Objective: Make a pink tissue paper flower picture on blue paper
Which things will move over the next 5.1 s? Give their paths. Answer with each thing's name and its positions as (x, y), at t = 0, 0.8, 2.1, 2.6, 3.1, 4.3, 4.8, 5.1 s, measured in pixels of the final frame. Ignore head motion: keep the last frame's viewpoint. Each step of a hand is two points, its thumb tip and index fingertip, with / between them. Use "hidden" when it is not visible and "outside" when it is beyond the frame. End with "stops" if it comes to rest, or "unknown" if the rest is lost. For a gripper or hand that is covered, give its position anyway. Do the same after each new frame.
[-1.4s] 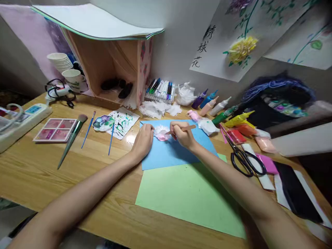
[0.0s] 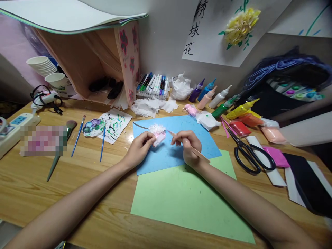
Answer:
wooden-colored pointed craft tool: (189, 146) (175, 145) (170, 142) (161, 122) (177, 135) (174, 137) (171, 128) (159, 121)
left hand: (156, 139)/(155, 142) (156, 140)/(154, 142) (148, 130)/(149, 130) stops
right hand: (182, 138)/(175, 141) (162, 143)/(164, 143) (164, 138)/(163, 143) (156, 123)/(160, 128) (167, 133)/(169, 140) (165, 134)/(166, 140) (163, 127)/(166, 134) (154, 122)/(158, 127)

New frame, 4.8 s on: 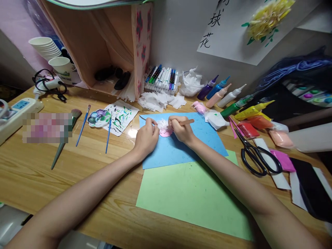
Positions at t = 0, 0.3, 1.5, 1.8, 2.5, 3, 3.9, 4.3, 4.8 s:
wooden-colored pointed craft tool: (181, 124) (168, 115) (199, 131) (201, 131) (202, 134) (193, 137) (194, 124) stops
small white tissue piece: hidden hidden (162, 96) (158, 89) (174, 133) (174, 134) (174, 131) stops
left hand: (156, 125)/(156, 125) (156, 126)/(157, 125) (161, 98)/(162, 100) (159, 85)/(160, 87) (173, 131)/(174, 132) (154, 117)/(159, 117) (149, 119)/(153, 118) stops
right hand: (173, 122)/(175, 129) (162, 116)/(166, 122) (191, 127)/(195, 134) (193, 128)/(197, 135) (192, 131)/(194, 137) (185, 134)/(183, 139) (184, 123)/(189, 129) (181, 125)/(184, 131) (184, 123)/(187, 130)

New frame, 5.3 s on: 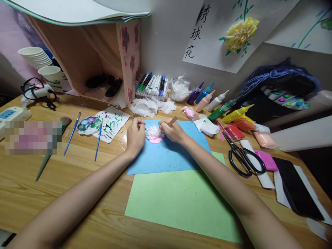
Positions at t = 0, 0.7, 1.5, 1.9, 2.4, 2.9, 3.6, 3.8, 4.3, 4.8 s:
wooden-colored pointed craft tool: (169, 124) (174, 116) (164, 109) (188, 131) (184, 150) (183, 154) (178, 151) (177, 144) (164, 120) (186, 123)
small white tissue piece: hidden (164, 106) (157, 110) (165, 123) (166, 146) (164, 144) (163, 142) (163, 140) hidden hidden
left hand: (141, 125)/(144, 125) (141, 126)/(144, 125) (141, 127)/(145, 126) (149, 128)/(153, 131) (162, 145)/(162, 147) (161, 141)/(159, 143) (144, 127)/(148, 132) stops
right hand: (162, 125)/(167, 130) (164, 112)/(166, 112) (157, 111)/(160, 111) (171, 127)/(177, 127) (172, 146)/(173, 148) (175, 150)/(171, 153) (167, 147)/(166, 148) (166, 138)/(169, 146) (156, 118)/(160, 129) (176, 117)/(172, 126)

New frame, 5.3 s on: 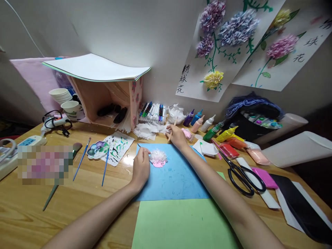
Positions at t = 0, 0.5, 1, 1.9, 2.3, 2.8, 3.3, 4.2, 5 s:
wooden-colored pointed craft tool: (172, 131) (182, 136) (183, 155) (181, 166) (171, 150) (183, 153) (181, 164) (165, 144) (172, 130)
small white tissue piece: (165, 130) (169, 132) (168, 162) (168, 162) (167, 160) (168, 162) hidden hidden hidden
left hand: (146, 150)/(150, 154) (151, 150)/(155, 153) (165, 162)/(163, 163) (152, 151)/(155, 156) (150, 151)/(154, 156) (151, 151)/(154, 157) (151, 152)/(154, 158) stops
right hand: (167, 132)/(167, 130) (172, 140)/(175, 137) (174, 157)/(175, 157) (178, 160)/(175, 170) (164, 141)/(168, 156) (177, 143)/(177, 160) (178, 155)/(175, 168) (156, 137)/(164, 152) (167, 131)/(166, 130)

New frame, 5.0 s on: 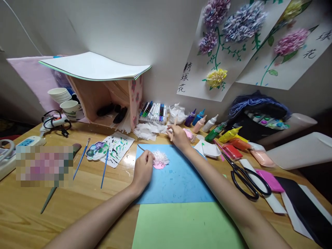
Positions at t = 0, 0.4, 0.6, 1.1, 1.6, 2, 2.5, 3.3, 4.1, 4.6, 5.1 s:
wooden-colored pointed craft tool: (173, 130) (169, 125) (182, 133) (188, 162) (192, 166) (186, 165) (191, 170) (183, 163) (195, 144) (184, 148) (188, 154)
small white tissue piece: (166, 130) (164, 128) (170, 130) (172, 171) (173, 170) (171, 172) (169, 166) (168, 163) hidden hidden hidden
small white tissue piece: hidden hidden hidden (177, 148) (177, 148) (177, 148) (177, 148) (177, 148) (177, 148) (175, 148) (175, 156)
left hand: (151, 154)/(154, 162) (151, 154)/(154, 162) (154, 155)/(156, 161) (170, 171)/(170, 170) (173, 174)/(170, 175) (168, 168)/(168, 168) (167, 163)/(164, 165) (161, 156)/(160, 159) (162, 158)/(160, 163) (174, 189)/(167, 191) (171, 180)/(168, 180)
right hand: (168, 132)/(167, 130) (168, 130)/(166, 130) (172, 135)/(176, 136) (179, 170)/(182, 169) (194, 157)/(180, 172) (187, 158)/(175, 169) (193, 163)/(182, 176) (179, 154)/(180, 170) (187, 139)/(185, 146) (180, 150)/(180, 150) (180, 157)/(184, 155)

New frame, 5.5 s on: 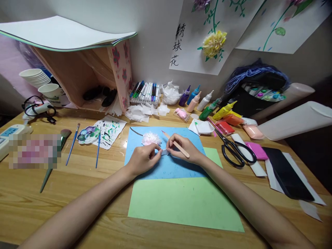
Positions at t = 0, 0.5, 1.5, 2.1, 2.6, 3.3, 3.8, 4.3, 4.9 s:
wooden-colored pointed craft tool: (176, 144) (178, 150) (179, 153) (175, 151) (173, 147) (174, 131) (164, 116) (177, 138) (181, 155)
small white tissue piece: (164, 152) (162, 147) (160, 147) (160, 146) (159, 145) hidden hidden hidden hidden
small white tissue piece: hidden hidden hidden hidden hidden hidden (156, 113) (160, 140) (159, 148)
left hand: (161, 152)/(160, 151) (157, 146)/(154, 149) (158, 146)/(155, 149) (157, 144)/(154, 148) (154, 144)/(150, 153) (153, 145)/(150, 154) (152, 146)/(149, 154) (154, 143)/(155, 143) (156, 148)/(155, 150)
right hand: (169, 149)/(171, 147) (176, 147)/(169, 156) (178, 149)/(170, 157) (170, 149)/(166, 155) (168, 140)/(169, 152) (166, 122)/(168, 138) (158, 115)/(158, 114) (165, 140)/(171, 138) (179, 149)/(171, 158)

